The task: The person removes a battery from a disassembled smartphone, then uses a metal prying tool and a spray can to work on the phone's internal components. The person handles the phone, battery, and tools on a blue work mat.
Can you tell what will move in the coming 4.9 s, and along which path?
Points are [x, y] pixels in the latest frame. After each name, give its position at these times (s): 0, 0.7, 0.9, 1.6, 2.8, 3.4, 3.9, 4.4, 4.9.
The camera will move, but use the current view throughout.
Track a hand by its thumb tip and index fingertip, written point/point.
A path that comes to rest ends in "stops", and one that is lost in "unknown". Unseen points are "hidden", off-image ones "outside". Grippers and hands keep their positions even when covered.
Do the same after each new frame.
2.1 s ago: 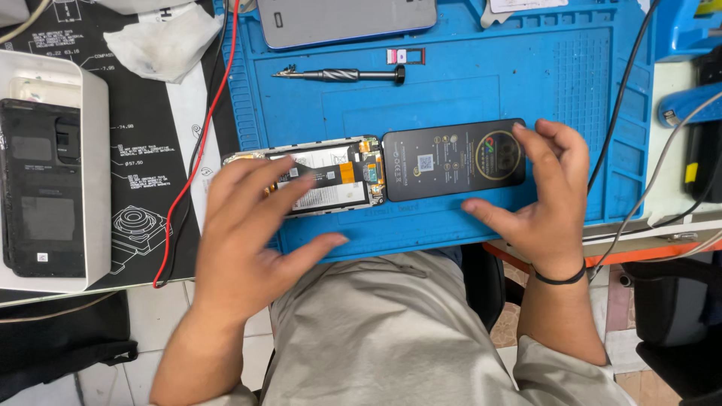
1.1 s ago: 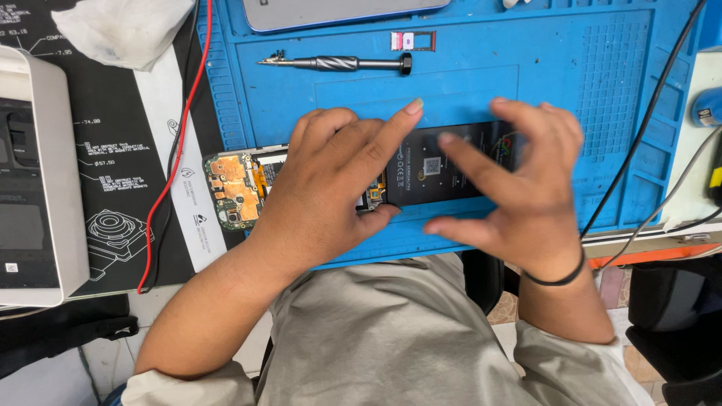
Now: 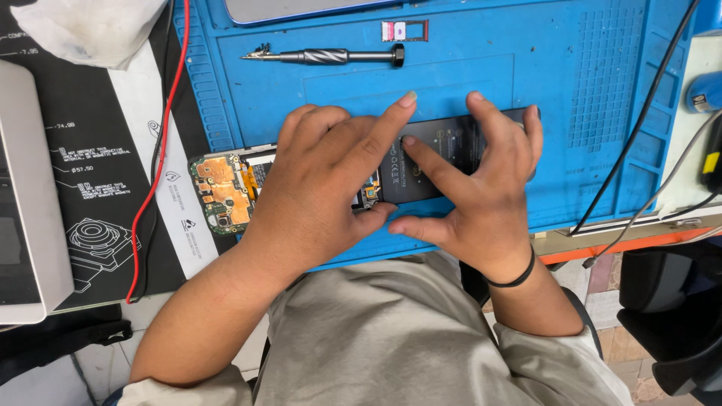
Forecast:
left hand: [388, 205]/[411, 99] [386, 209]/[411, 100] [389, 210]/[410, 100] [390, 211]/[410, 102] [393, 210]/[417, 108] stops
right hand: [384, 229]/[415, 147] [446, 234]/[486, 155] [623, 188]/[566, 143] [635, 175]/[547, 151] [613, 173]/[562, 114] [440, 254]/[436, 182] [420, 225]/[429, 150] [438, 206]/[455, 143] [463, 201]/[487, 136]

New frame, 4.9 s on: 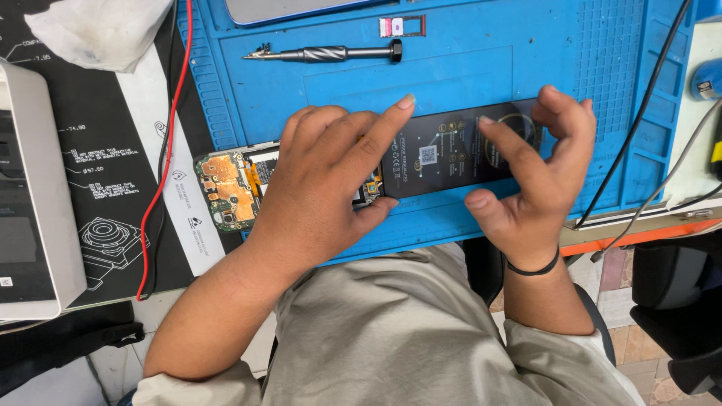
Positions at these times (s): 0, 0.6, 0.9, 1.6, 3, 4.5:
right hand: [462, 193]/[487, 126] [424, 234]/[425, 172] [409, 213]/[422, 140] [438, 190]/[462, 130] [419, 204]/[462, 134] [418, 211]/[447, 149]

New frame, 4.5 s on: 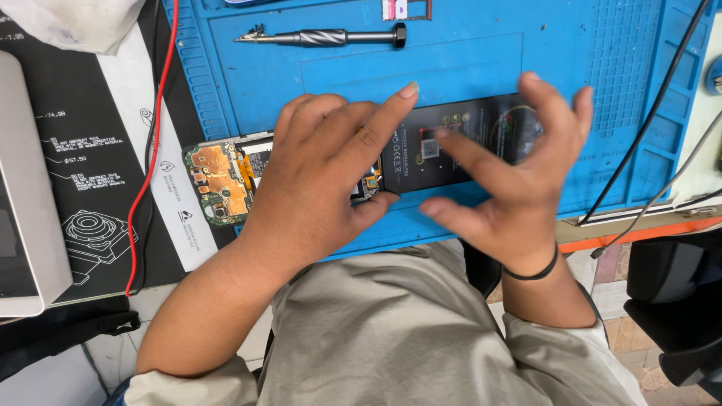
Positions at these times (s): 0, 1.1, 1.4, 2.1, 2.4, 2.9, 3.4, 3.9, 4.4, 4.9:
right hand: [422, 207]/[453, 142] [447, 203]/[494, 136] [500, 186]/[523, 133] [397, 247]/[418, 174] [405, 241]/[434, 167] [475, 214]/[507, 159] [447, 227]/[482, 154] [435, 216]/[474, 135] [426, 207]/[463, 127] [428, 212]/[459, 152]

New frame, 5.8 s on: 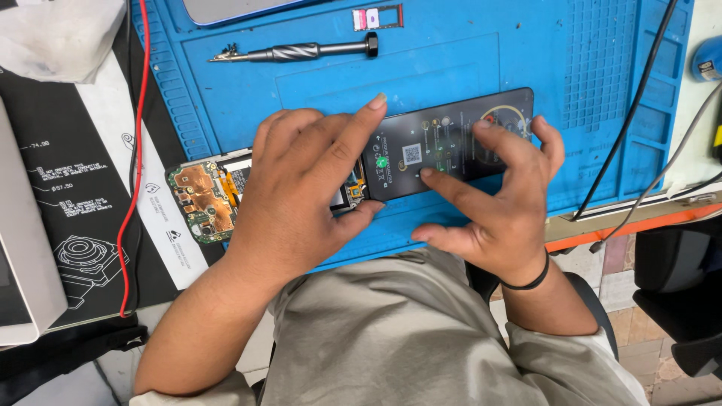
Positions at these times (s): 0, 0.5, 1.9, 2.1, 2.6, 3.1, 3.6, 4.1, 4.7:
right hand: [408, 238]/[432, 172] [393, 213]/[430, 134] [402, 242]/[426, 180] [402, 242]/[426, 182] [433, 221]/[468, 165] [464, 206]/[504, 152] [469, 204]/[511, 149] [464, 205]/[502, 150] [464, 203]/[500, 137]

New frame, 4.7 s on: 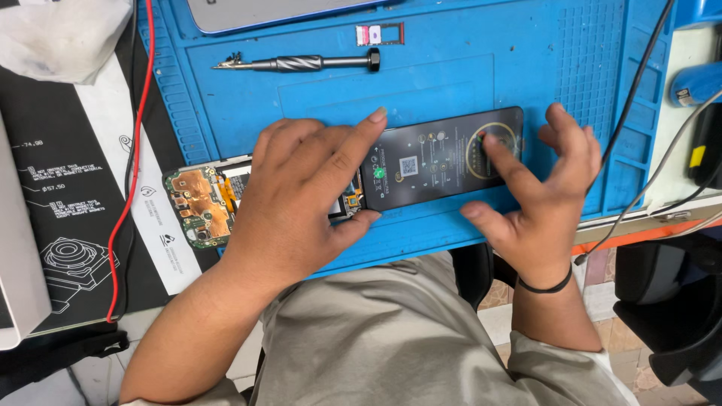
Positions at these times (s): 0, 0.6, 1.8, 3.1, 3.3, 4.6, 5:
right hand: [458, 209]/[492, 147] [482, 206]/[498, 158] [477, 188]/[519, 120] [489, 206]/[515, 163] [490, 218]/[511, 173] [392, 249]/[384, 175] [462, 217]/[472, 154]

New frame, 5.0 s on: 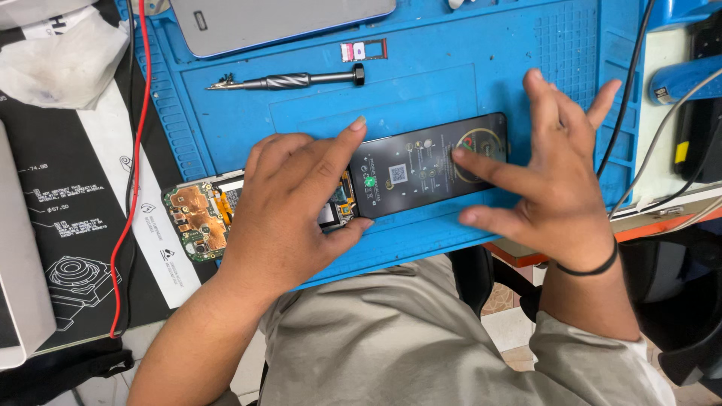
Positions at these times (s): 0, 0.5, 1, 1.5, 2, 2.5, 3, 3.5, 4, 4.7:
right hand: [454, 217]/[461, 157] [430, 231]/[428, 162] [399, 255]/[376, 185] [397, 279]/[370, 222] [403, 268]/[375, 202] [448, 273]/[422, 210] [445, 263]/[425, 201] [460, 229]/[447, 160] [442, 253]/[452, 191] [413, 241]/[430, 172]

